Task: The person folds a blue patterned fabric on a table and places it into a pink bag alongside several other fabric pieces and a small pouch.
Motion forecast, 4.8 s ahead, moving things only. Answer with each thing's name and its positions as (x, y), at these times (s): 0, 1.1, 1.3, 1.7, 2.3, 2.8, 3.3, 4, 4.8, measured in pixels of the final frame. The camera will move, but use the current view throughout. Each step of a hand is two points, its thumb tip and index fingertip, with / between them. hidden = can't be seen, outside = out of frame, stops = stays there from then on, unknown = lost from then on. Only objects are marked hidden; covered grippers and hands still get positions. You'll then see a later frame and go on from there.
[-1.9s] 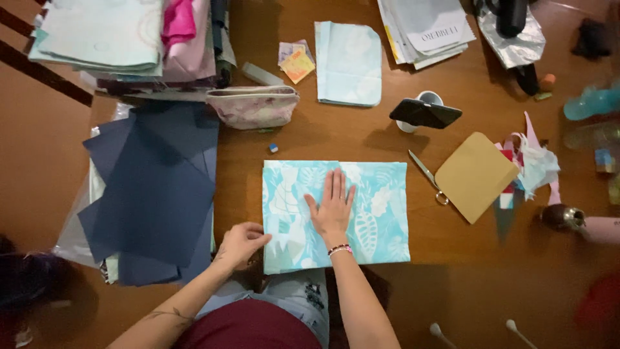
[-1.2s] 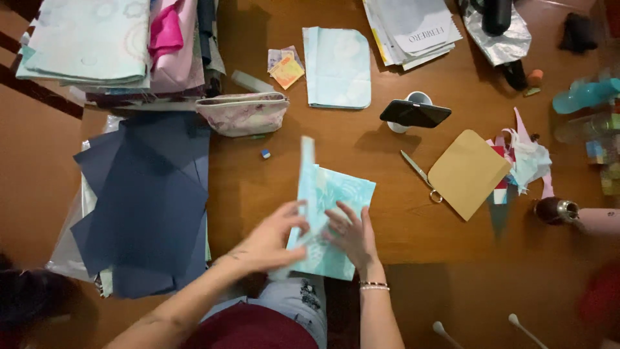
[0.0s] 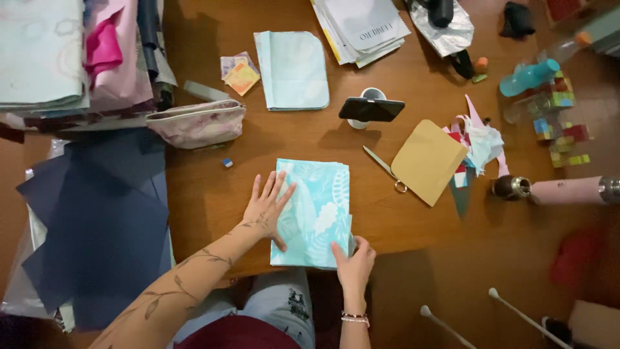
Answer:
turquoise leaf-print fabric: (312, 213) (305, 215) (302, 215) (303, 216) (304, 216) (304, 213) (230, 228) (123, 239) (118, 227)
left hand: (284, 252)/(296, 184) (286, 248)/(301, 220) (288, 255)/(303, 223) (295, 278)/(315, 241) (302, 272)/(314, 245) (275, 230)/(273, 218) (174, 267)/(181, 255) (87, 234)/(62, 221) (87, 229)/(67, 228)
right hand: (333, 245)/(354, 240) (326, 250)/(341, 249) (328, 248)/(332, 252) (336, 254)/(332, 251) (321, 269)/(327, 269) (312, 230)/(324, 231) (261, 231)/(261, 217) (198, 217)/(203, 202) (116, 162)/(125, 156)

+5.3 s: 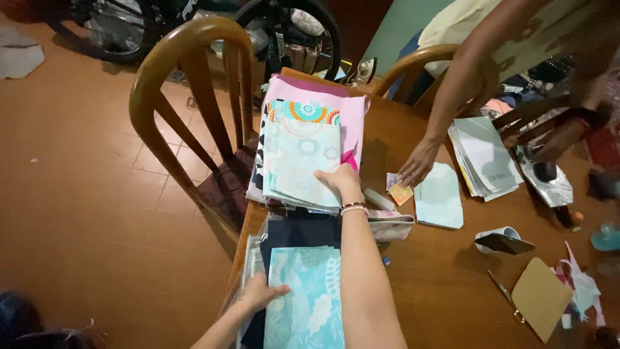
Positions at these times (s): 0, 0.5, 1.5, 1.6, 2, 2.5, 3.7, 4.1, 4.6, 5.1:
fabric bundle with mandala-print top: (302, 155) (314, 158) (284, 302) (287, 302) (287, 300) (286, 305) (286, 299) stops
hot pink cloth: (349, 159) (349, 159) (349, 159) (349, 159) (349, 159) (349, 159) (333, 170) (408, 296) (392, 290) (385, 289)
light pink bag with strap: (334, 105) (334, 105) (334, 105) (334, 105) (334, 105) (334, 105) (334, 105) (306, 140) (343, 161) (481, 336)
left hand: (289, 289)/(271, 284) (281, 271)/(254, 252) (267, 284)/(260, 271) (267, 282)/(252, 270) (270, 287)/(241, 270) (277, 289)/(244, 281) (250, 283)/(249, 272) (257, 152)/(251, 165) (358, 177)/(340, 151) outside
right hand: (315, 174)/(338, 174) (335, 172)/(355, 165) (317, 324)/(321, 314) (319, 322)/(332, 320) (326, 302)/(340, 295) (310, 303)/(337, 293) (362, 174)/(359, 157) (449, 292)/(438, 288) (427, 284)/(416, 271) (469, 337)/(464, 321)

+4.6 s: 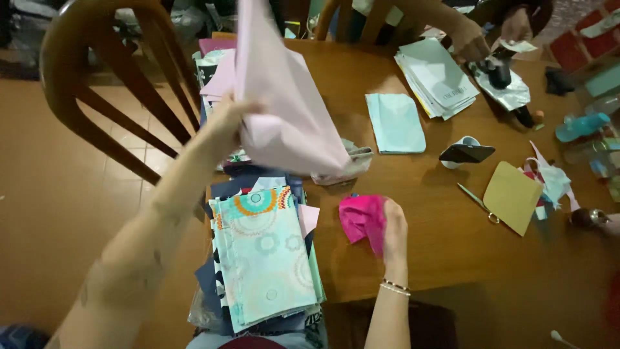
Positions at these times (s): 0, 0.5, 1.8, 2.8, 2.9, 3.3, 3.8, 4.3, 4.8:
light pink bag with strap: (284, 107) (444, 235) (434, 215) stops
pale blue rounded fabric piece: (395, 123) (395, 123) (395, 125) (346, 54) (303, 56) (249, 101) (248, 102) (250, 104) (252, 106)
thick stack of assorted fabrics and pink cutouts: (221, 82) (221, 82) (221, 82) (221, 82) (221, 82) (221, 82) (256, 69) stops
left hand: (282, 107)/(264, 89) (402, 319)/(411, 298) (272, 251)/(257, 242) (243, 219)/(222, 216) (235, 193)/(216, 193) (215, 113)/(196, 117) (228, 97)/(210, 117) (226, 109)/(211, 131) (233, 115)/(217, 138)
right hand: (383, 199)/(376, 194) (436, 240)/(434, 231) (405, 130)/(425, 126) (352, 87)/(358, 83) (313, 85)/(316, 80) (279, 106)/(288, 97) (285, 103)/(304, 113) (286, 108)/(308, 128) (289, 112)/(318, 122)

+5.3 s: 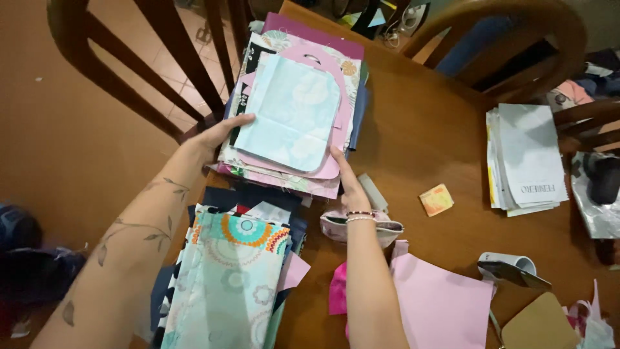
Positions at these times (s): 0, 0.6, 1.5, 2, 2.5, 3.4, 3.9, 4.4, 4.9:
light pink bag with strap: (436, 305) (436, 305) (436, 305) (436, 305) (436, 305) (436, 305) (433, 313) outside outside
pale blue rounded fabric piece: (289, 113) (281, 116) (276, 109) (258, 139) (216, 290) (200, 323) (197, 318) stops
thick stack of assorted fabrics and pink cutouts: (294, 112) (291, 112) (285, 105) (274, 132) (237, 270) (223, 296) (214, 291) stops
left hand: (248, 116)/(248, 132) (240, 107)/(227, 123) (243, 91)/(230, 100) (233, 105)/(220, 112) (180, 270)/(174, 262) (176, 298)/(171, 272) (100, 261)/(122, 237) outside outside
right hand: (335, 145)/(337, 166) (308, 152)/(317, 174) (320, 109)/(327, 121) (326, 138)/(335, 129) (284, 268)/(302, 237) (260, 312)/(284, 287) outside outside outside

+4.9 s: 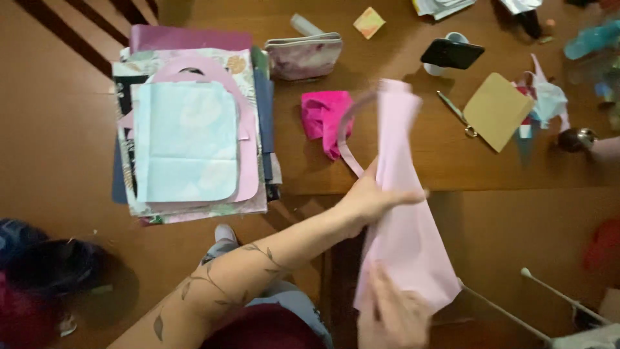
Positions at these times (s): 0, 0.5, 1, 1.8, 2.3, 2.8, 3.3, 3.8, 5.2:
light pink bag with strap: (405, 223) (306, 272) (230, 288) (231, 297) (231, 266) (238, 281) (229, 283) (277, 268) (373, 168)
left hand: (424, 195)/(404, 160) (252, 299)/(270, 281) (157, 336)/(165, 313) (150, 278)/(127, 279) (183, 224)/(183, 217) (159, 239)/(163, 224) (164, 250)/(157, 243) (124, 219)/(140, 212) (148, 198)/(157, 205)
right hand: (372, 275)/(374, 265) (351, 283)/(369, 251) (210, 296)/(224, 286) (186, 323)/(198, 316) (180, 299)/(195, 293) (186, 249)/(194, 251) (201, 244)/(207, 246) (251, 295)/(259, 296) (272, 193)/(280, 217)

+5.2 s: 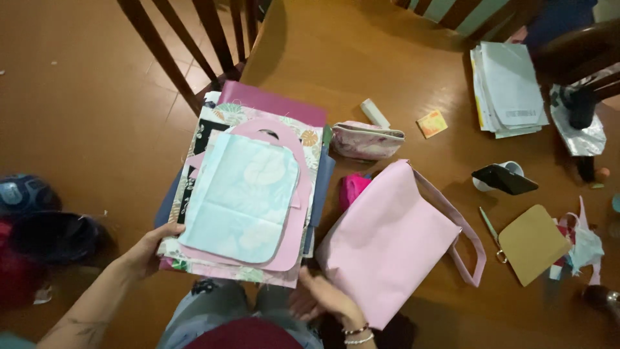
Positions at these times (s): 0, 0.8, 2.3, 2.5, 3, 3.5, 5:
fabric bundle with mandala-print top: hidden hidden (255, 166) (255, 166) (255, 192) (226, 206) (227, 217)
pale blue rounded fabric piece: (240, 198) (241, 202) (303, 35) stops
thick stack of assorted fabrics and pink cutouts: (252, 186) (250, 190) (310, 31) (311, 38) stops
left hand: (184, 231)/(188, 238) (177, 236)/(190, 236) (275, 30)/(258, 34) (238, 39)/(233, 52) (225, 181)/(210, 164) (200, 196)/(195, 198) (200, 198)/(203, 209)
right hand: (302, 270)/(302, 296) (317, 236)/(315, 228) (339, 63)/(351, 71) (351, 84)/(361, 81) (285, 196)/(316, 205) (250, 216)/(284, 214) (249, 235)/(271, 241)

